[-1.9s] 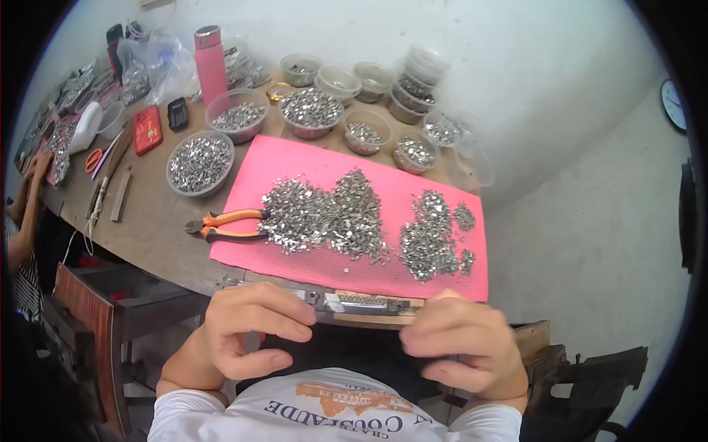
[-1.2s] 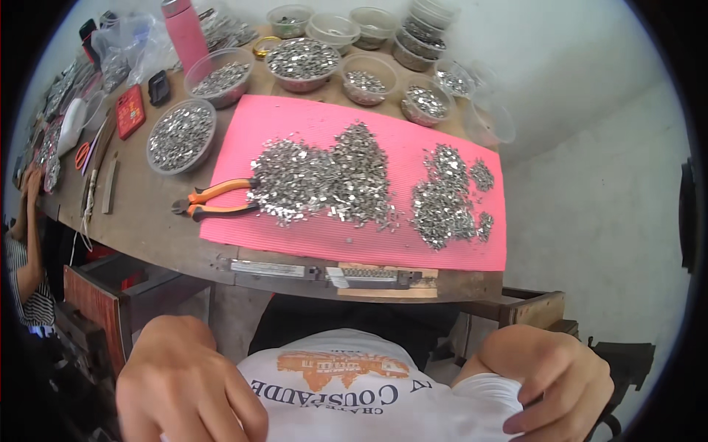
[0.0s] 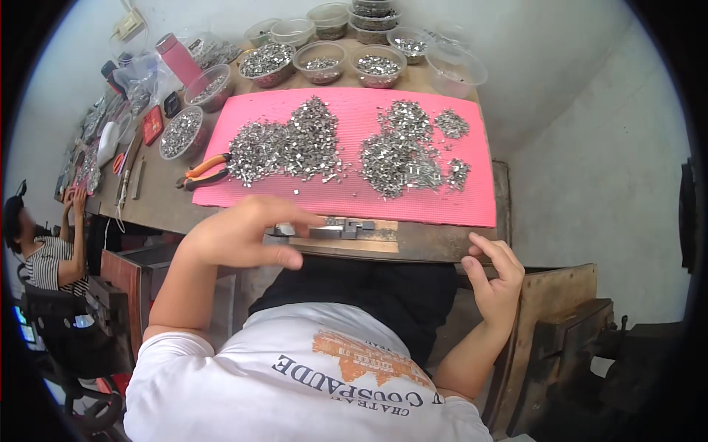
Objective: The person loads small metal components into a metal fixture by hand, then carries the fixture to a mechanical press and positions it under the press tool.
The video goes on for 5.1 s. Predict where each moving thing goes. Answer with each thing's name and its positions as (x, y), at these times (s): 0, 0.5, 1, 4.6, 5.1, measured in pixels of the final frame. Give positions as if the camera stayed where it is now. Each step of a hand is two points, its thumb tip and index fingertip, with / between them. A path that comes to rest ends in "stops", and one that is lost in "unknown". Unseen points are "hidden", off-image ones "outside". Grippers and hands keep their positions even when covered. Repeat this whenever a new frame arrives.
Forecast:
left hand: (298, 270)/(320, 224) (297, 189)/(304, 180) (285, 191)/(298, 186) (209, 220)/outside (227, 153)/outside
right hand: (462, 259)/(473, 237) (435, 234)/(441, 217) (464, 207)/(466, 201) unknown

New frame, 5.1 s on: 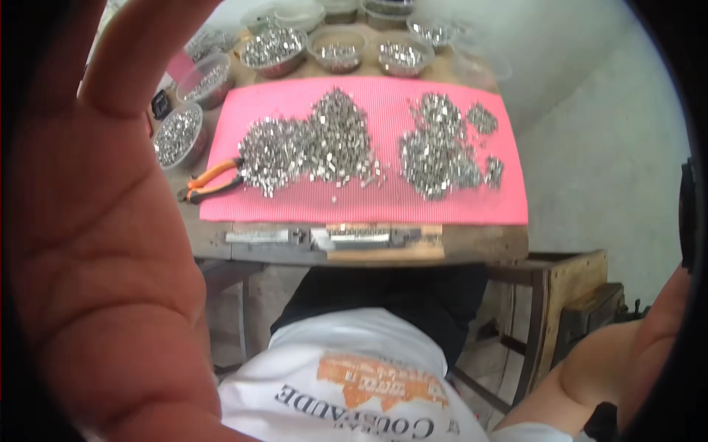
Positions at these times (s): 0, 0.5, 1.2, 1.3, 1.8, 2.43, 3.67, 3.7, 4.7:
long slotted metal fixture: (314, 236) (314, 236) (314, 236) (314, 236) (341, 235) (320, 242) (362, 234) stops
left hand: (438, 218)/outside (310, 206)/(321, 180) (379, 191)/(386, 177) (394, 195)/(398, 183) (353, 243)/(380, 198) (318, 261)/(310, 228) (382, 208)/(390, 192) (385, 212)/(394, 194) (376, 190)/(382, 183)

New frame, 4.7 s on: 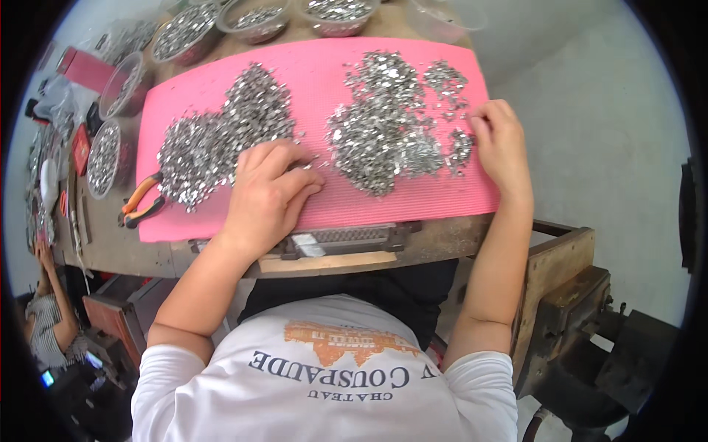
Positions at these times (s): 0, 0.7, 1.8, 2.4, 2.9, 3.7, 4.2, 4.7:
small silver metal piece: (469, 116) (443, 197) hidden hidden hidden hidden hidden hidden
left hand: (309, 188)/(314, 181) (302, 191)/(308, 184) (328, 123)/(324, 117) (315, 188)/(315, 177) (307, 175)/(309, 170) (361, 242)/(367, 234) (361, 247)/(364, 236) (340, 79)/(328, 71)
right hand: (476, 117)/(479, 114) (449, 195)/(446, 191) (435, 204)/(437, 199) (441, 198)/(443, 192) (435, 199)/(437, 192) (395, 234)/(394, 227) (394, 239)/(392, 231) (382, 115)/(381, 107)

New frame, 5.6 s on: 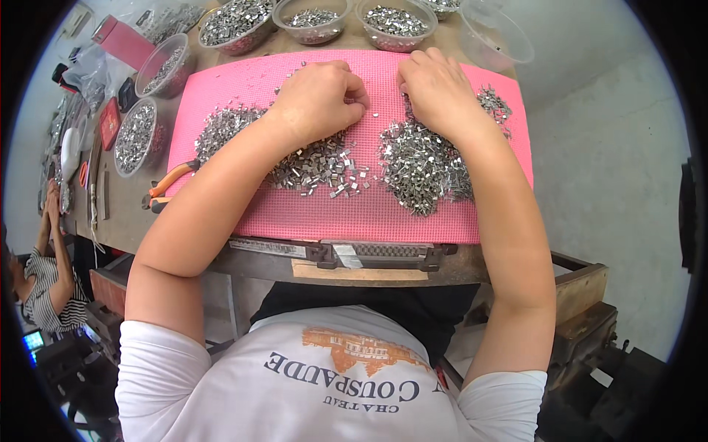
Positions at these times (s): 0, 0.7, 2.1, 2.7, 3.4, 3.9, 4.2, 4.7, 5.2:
orange and black pliers: (166, 186) (166, 186) (166, 186) (166, 186) (187, 183) (149, 199) (141, 194) (129, 209) (129, 209)
long slotted metal fixture: (334, 255) (334, 255) (334, 255) (328, 256) (251, 253) stops
left hand: (357, 110)/(356, 102) (378, 163)/(380, 156) (382, 251)/(398, 239) (280, 255)/(295, 235) (214, 196)/(199, 176) (169, 212)/(156, 198) (147, 195)/(137, 189) (228, 201)/(223, 197) (231, 211)/(226, 206)
right hand: (410, 85)/(406, 77) (424, 260)/(426, 256) (418, 249)/(418, 243) (420, 264)/(426, 240) (433, 263)/(441, 233) (397, 242)/(388, 216) (249, 210)/(212, 198) (319, 228)/(280, 213) (297, 219)/(286, 211)

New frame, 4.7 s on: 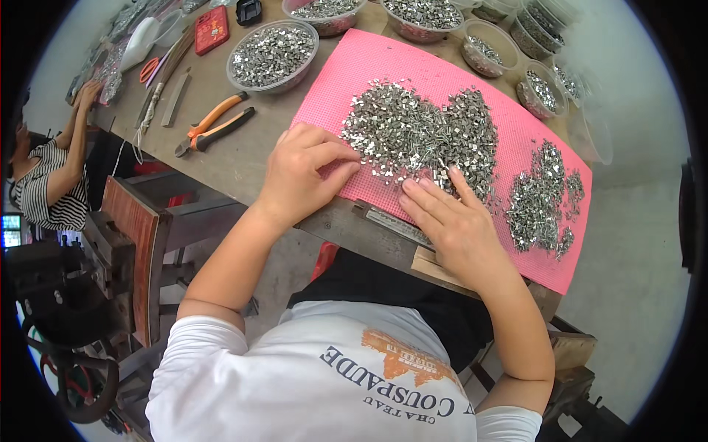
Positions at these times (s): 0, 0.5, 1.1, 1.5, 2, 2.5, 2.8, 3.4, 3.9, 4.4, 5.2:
small silver metal piece: hidden hidden hidden hidden (362, 163) (355, 160) (447, 247) hidden hidden hidden hidden
small silver metal piece: hidden hidden hidden hidden hidden (507, 235) (488, 269) (474, 259) hidden hidden hidden
left hand: (352, 167)/(352, 160) (350, 177)/(350, 171) (349, 178)/(349, 162) (349, 172)/(350, 159) (350, 165)/(347, 161) (347, 162)/(344, 158) (435, 246)/(440, 239) (453, 259)/(465, 256) (454, 258)/(466, 256) (456, 260)/(468, 253) (454, 271)/(476, 248)
right hand: (433, 225)/(405, 199) (427, 212)/(424, 201) (412, 192)/(413, 186) (411, 192)/(410, 185) (409, 192)/(406, 186) (504, 242)/(506, 236) (487, 272)/(494, 267) (476, 268)/(484, 261) (479, 272)/(486, 263) (481, 271)/(488, 262) (479, 267)/(482, 259)

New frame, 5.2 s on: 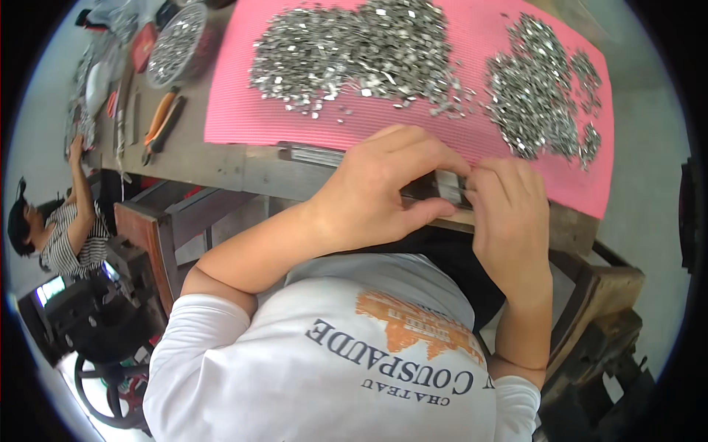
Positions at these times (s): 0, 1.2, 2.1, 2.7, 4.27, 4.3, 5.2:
left hand: (437, 206)/(457, 171) (302, 112)/(303, 108) (301, 121)/(299, 112) (286, 110)/(289, 105) (456, 193)/(472, 188) (456, 194)/(473, 188) outside
right hand: (474, 195)/(474, 185) (362, 119)/(358, 109) (349, 104)/(343, 95) (516, 203)/(519, 197) (486, 202)/(495, 195) (485, 203)/(495, 195) (502, 216)/(525, 191)

